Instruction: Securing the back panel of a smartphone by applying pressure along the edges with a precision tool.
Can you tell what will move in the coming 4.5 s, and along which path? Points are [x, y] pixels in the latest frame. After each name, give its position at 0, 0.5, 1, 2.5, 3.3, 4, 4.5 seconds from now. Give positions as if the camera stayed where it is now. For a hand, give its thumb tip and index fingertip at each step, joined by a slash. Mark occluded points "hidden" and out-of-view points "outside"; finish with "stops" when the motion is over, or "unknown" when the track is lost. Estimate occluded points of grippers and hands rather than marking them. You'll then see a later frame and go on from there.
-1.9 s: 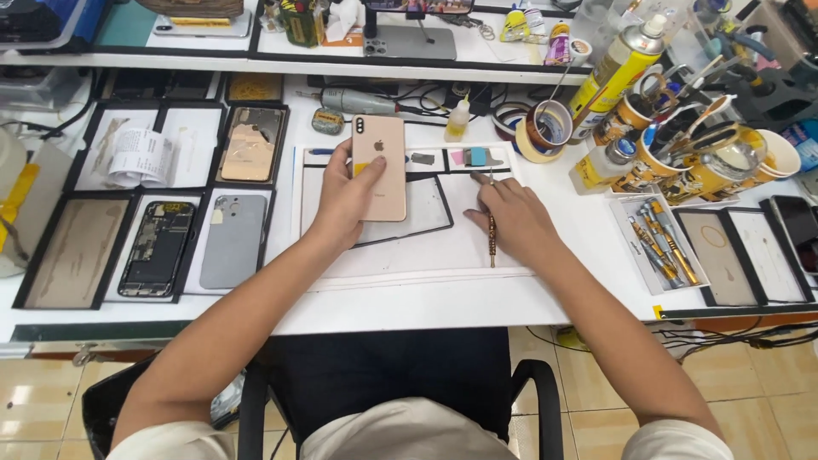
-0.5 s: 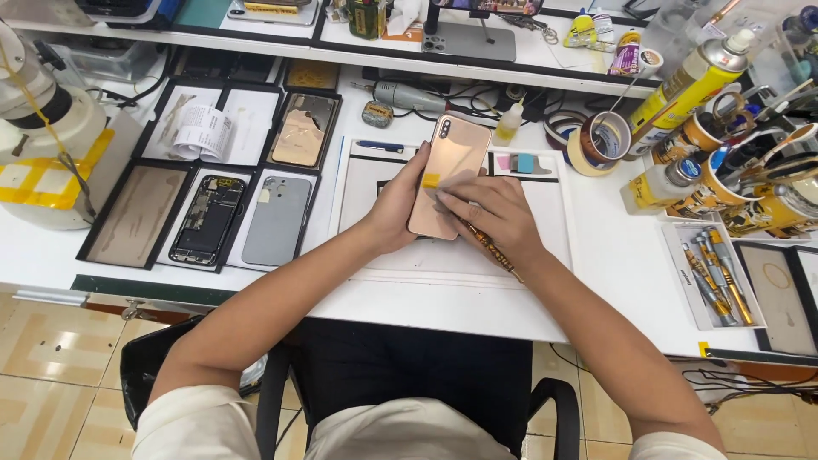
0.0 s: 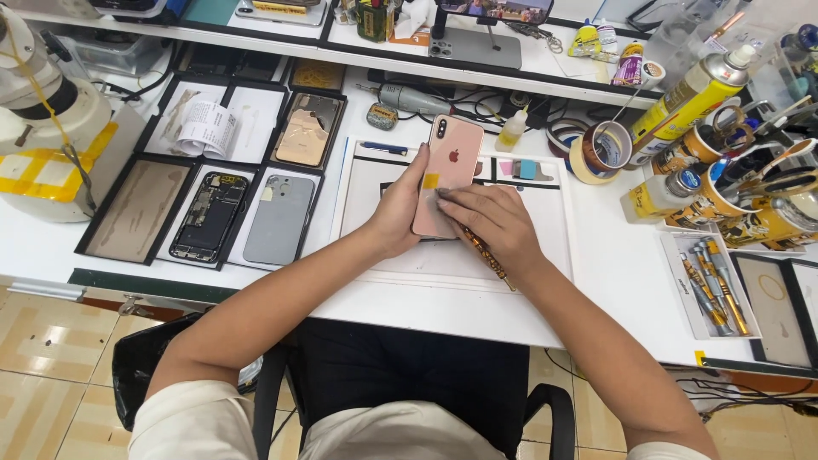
rose-gold phone back panel: [447, 178] [443, 179] [450, 187] [434, 185] [439, 181] [442, 189] [443, 194]
left hand: [424, 150]/[469, 159] [419, 154]/[466, 159] [427, 157]/[465, 165] [412, 140]/[427, 174] [403, 131]/[460, 138] [409, 142]/[473, 162] [414, 144]/[472, 168]

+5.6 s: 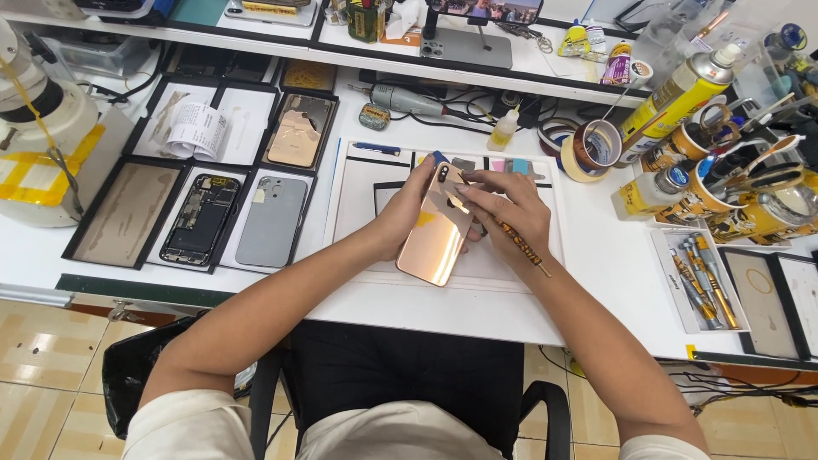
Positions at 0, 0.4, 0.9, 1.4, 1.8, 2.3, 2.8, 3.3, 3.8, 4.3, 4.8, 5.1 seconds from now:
rose-gold phone back panel: [437, 225] [427, 203] [433, 214] [433, 214] [437, 216] [435, 222] [437, 221] [441, 227] [431, 176] [475, 147] [461, 156] [458, 159]
gold precision screwdriver: [518, 239] [494, 260] [493, 264] [484, 267] [494, 272] [533, 219] [535, 202] [523, 205] [514, 207] [538, 198] [524, 198] [521, 201]
small gray wiping pad: [451, 189] [429, 223] [427, 225] [426, 225] [431, 228] [465, 166] [466, 164] [466, 164] [466, 164] hidden hidden hidden
left hand: [436, 154]/[464, 180] [414, 147]/[448, 168] [422, 156]/[449, 174] [431, 154]/[453, 174] [438, 156]/[457, 175] [445, 161]/[451, 178] [452, 189]/[446, 165] [451, 167]/[464, 179] [402, 129]/[414, 144] [402, 164]/[406, 160] [400, 193]/[403, 187] [393, 197]/[396, 184]
right hand: [467, 200]/[459, 189] [439, 227]/[431, 221] [439, 229]/[432, 223] [437, 233]/[429, 225] [442, 234]/[430, 227] [472, 190]/[465, 181] [476, 177]/[469, 169] [469, 185]/[465, 172] [478, 176]/[462, 175] [495, 169]/[493, 160] [480, 174]/[480, 165] [477, 176]/[477, 166]

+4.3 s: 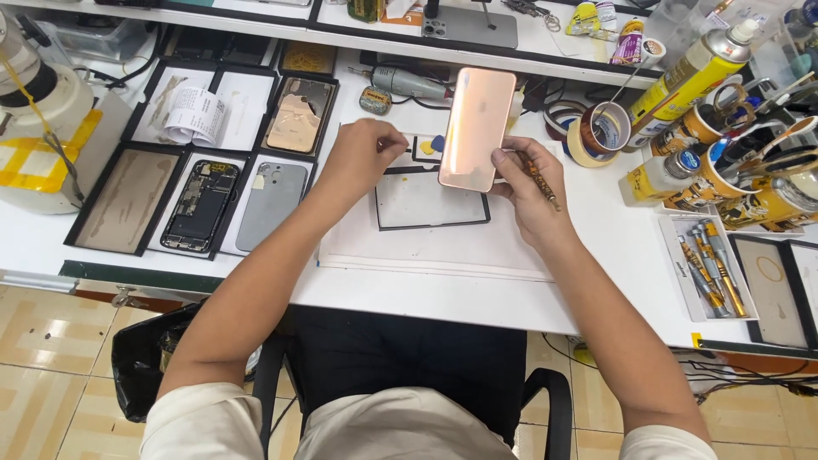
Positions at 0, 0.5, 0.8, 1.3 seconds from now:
rose-gold phone back panel: [477, 129] [462, 138] stops
gold precision screwdriver: [541, 181] [527, 182] stops
left hand: [402, 148]/[406, 143] [401, 178]/[403, 172] [394, 182]/[397, 168] [399, 160]/[397, 153]
right hand: [496, 151]/[496, 143] [481, 156]/[481, 147] stops

